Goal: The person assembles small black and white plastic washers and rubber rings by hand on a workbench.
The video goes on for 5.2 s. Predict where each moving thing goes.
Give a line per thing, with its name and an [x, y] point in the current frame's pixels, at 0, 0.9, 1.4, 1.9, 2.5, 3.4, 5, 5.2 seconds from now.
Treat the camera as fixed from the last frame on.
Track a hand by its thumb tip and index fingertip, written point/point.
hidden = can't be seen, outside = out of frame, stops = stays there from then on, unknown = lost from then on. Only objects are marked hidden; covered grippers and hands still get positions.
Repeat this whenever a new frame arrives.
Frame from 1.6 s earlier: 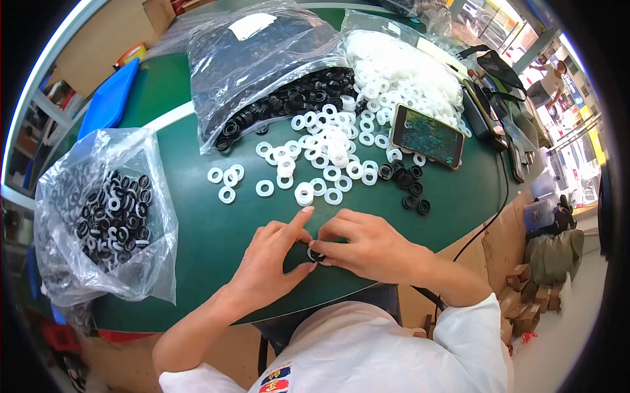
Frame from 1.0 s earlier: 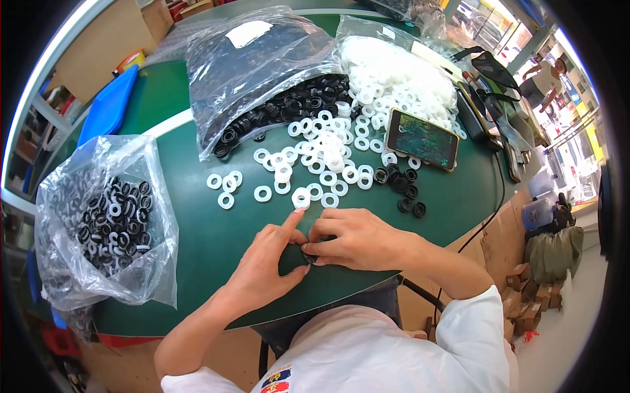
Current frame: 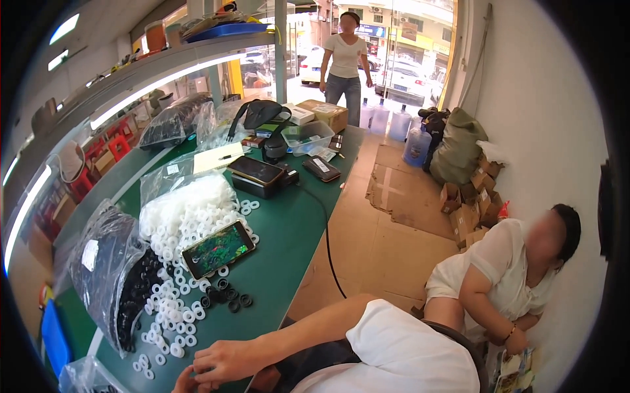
black rubber ring: [234, 306] [234, 306] [234, 306] [234, 306] [234, 306] [234, 306] hidden [236, 346]
left hand: [204, 380]/[191, 363] [112, 383]/[103, 381] outside outside outside unknown
right hand: [214, 386]/[206, 380] [219, 361]/[202, 353] [222, 368]/[211, 360] [226, 367]/[215, 359] [227, 367]/[214, 358] [172, 207]/[159, 193] [255, 337]/[243, 324] [246, 350]/[230, 342]

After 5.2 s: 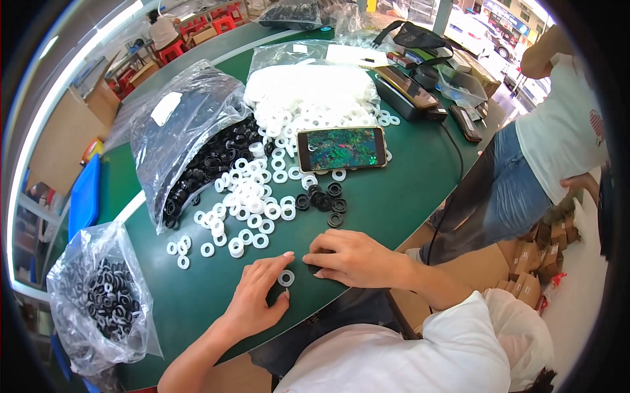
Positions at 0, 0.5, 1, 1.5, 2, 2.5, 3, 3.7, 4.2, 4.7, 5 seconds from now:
black rubber ring: [315, 267] [285, 280] [287, 281] [172, 282] hidden hidden hidden hidden hidden hidden hidden
white plastic washer: [285, 278] [286, 281] [287, 285] [172, 280] hidden hidden hidden hidden hidden hidden hidden
black rubber ring: [335, 220] [335, 220] [335, 220] [332, 229] [329, 238] [318, 247] [315, 250] [293, 275] [298, 272] stops
white plastic washer: [236, 247] [236, 247] [236, 247] [236, 247] [236, 247] [236, 247] [280, 275] [286, 275] stops
left hand: [289, 295]/[290, 255] [286, 298]/[273, 250] [289, 296]/[276, 252] [180, 289]/[178, 275] [84, 295]/[80, 289] [242, 252]/[231, 226] [275, 275]/[276, 255] [288, 291]/[273, 240] [292, 292]/[284, 250] [292, 290]/[281, 247] [292, 289]/[278, 245]
right hand: [319, 274]/[308, 259] [295, 288]/[282, 277] [298, 288]/[288, 277] [327, 244]/[322, 221] [328, 247]/[327, 232] [319, 261]/[322, 247] [322, 262]/[309, 246] [298, 282]/[287, 271] [304, 280]/[292, 271] stops

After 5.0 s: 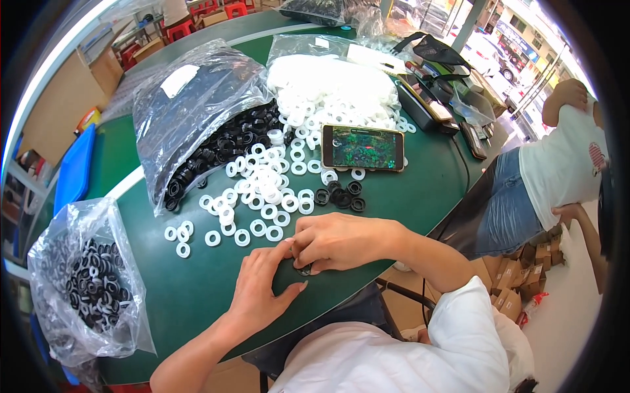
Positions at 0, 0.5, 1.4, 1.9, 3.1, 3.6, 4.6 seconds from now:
black rubber ring: hidden hidden hidden hidden [330, 222] [330, 236] [284, 272]
white plastic washer: [242, 237] [242, 237] [242, 237] [242, 237] [242, 237] [254, 250] [279, 277]
left hand: [299, 286]/[291, 240] [300, 284]/[293, 237] [289, 272]/[290, 257] [294, 280]/[295, 268] [67, 258]/[65, 257] [242, 253]/[253, 227] [278, 286]/[273, 245]
right hand: [316, 273]/[301, 266] [314, 274]/[304, 261] [311, 270]/[302, 257] [310, 277]/[304, 268] [334, 232]/[335, 217] [335, 241]/[335, 231] [292, 280]/[280, 267]

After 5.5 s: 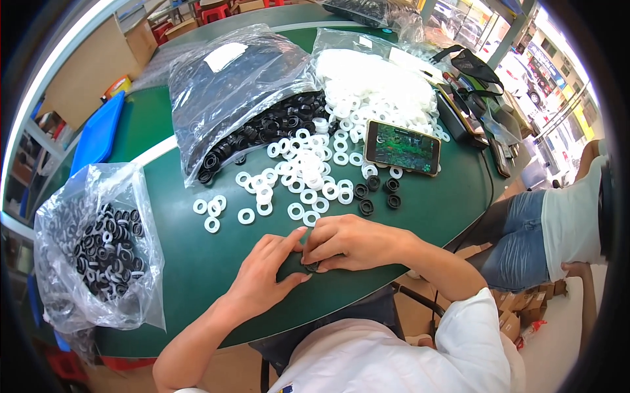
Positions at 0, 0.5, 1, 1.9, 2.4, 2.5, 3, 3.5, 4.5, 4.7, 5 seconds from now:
black rubber ring: [310, 264] [308, 263] [310, 264] [302, 286] [79, 237] [82, 239] hidden hidden hidden hidden hidden
white plastic washer: [309, 268] [307, 266] [306, 272] [303, 284] hidden hidden hidden hidden hidden hidden hidden
black rubber ring: [365, 207] [365, 207] [365, 207] [365, 207] [365, 207] [365, 207] [360, 220] [359, 230] [352, 239] [348, 235] [332, 251]
white plastic washer: [311, 218] [311, 218] [311, 218] [311, 218] [311, 218] [311, 218] [311, 218] [309, 220] [314, 242] [314, 252] [315, 255]
left hand: [302, 278]/[305, 228] [299, 278]/[303, 228] [300, 278]/[305, 229] [304, 288]/[305, 265] [83, 233]/[82, 231] [85, 236]/[82, 231] [155, 228]/[145, 204] [310, 231]/[315, 203] [316, 251]/[325, 223] [312, 261]/[321, 225] [310, 271]/[323, 228]
right hand: [324, 272]/[307, 263] [320, 269]/[315, 263] [319, 270]/[313, 261] [315, 288]/[311, 274] [363, 215]/[369, 186] [356, 218]/[363, 185] [356, 234]/[349, 203] [355, 233]/[358, 212] [352, 248]/[345, 232] [348, 247]/[339, 229] [335, 261]/[326, 243]

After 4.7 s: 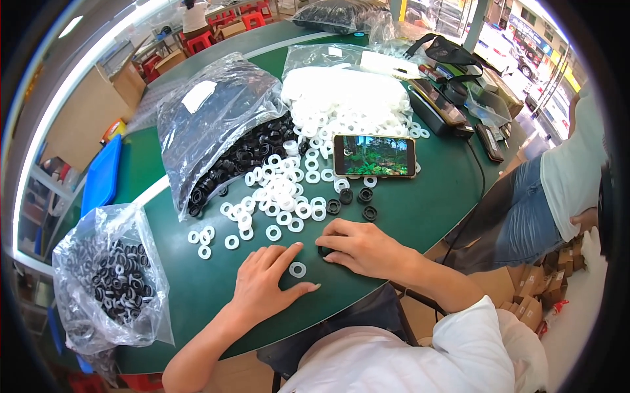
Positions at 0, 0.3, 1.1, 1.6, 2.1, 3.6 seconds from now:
black rubber ring: [325, 251] [310, 267] [295, 272] [296, 274] [293, 274] hidden
left hand: [298, 277]/[300, 243] [298, 287]/[302, 246] [291, 289]/[293, 243] [290, 285]/[289, 238] [290, 284]/[286, 239] [92, 255]/[87, 255]
right hand: [329, 261]/[318, 245] [318, 276]/[307, 260] [305, 281]/[298, 270] [306, 281]/[301, 269] [302, 281]/[299, 267] [348, 204]/[341, 189]

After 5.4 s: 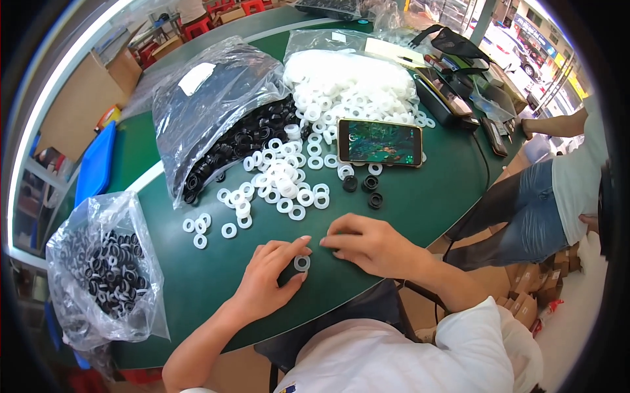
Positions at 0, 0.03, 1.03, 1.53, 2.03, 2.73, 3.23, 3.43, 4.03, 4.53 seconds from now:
black rubber ring: hidden hidden [311, 263] [302, 270] [280, 272] hidden hidden hidden hidden hidden
white plastic washer: [200, 241] [200, 241] [200, 241] [200, 241] [200, 241] [200, 241] [200, 241] [200, 241] [266, 264] [297, 269]
left hand: [302, 275]/[310, 240] [303, 276]/[310, 238] [299, 287]/[303, 236] [299, 290]/[300, 236] [300, 278]/[301, 243] [81, 254]/[74, 247] [204, 246]/[192, 213] [211, 252]/[203, 222] [267, 279]/[278, 247] [296, 282]/[302, 252]
right hand: [339, 251]/[323, 244] [340, 254]/[323, 247] [320, 274]/[310, 258] [310, 278]/[306, 266] [297, 286]/[284, 265] [253, 150]/[255, 144] [283, 199]/[274, 192] [333, 267]/[317, 267] [334, 274]/[323, 251] [332, 271]/[325, 253]

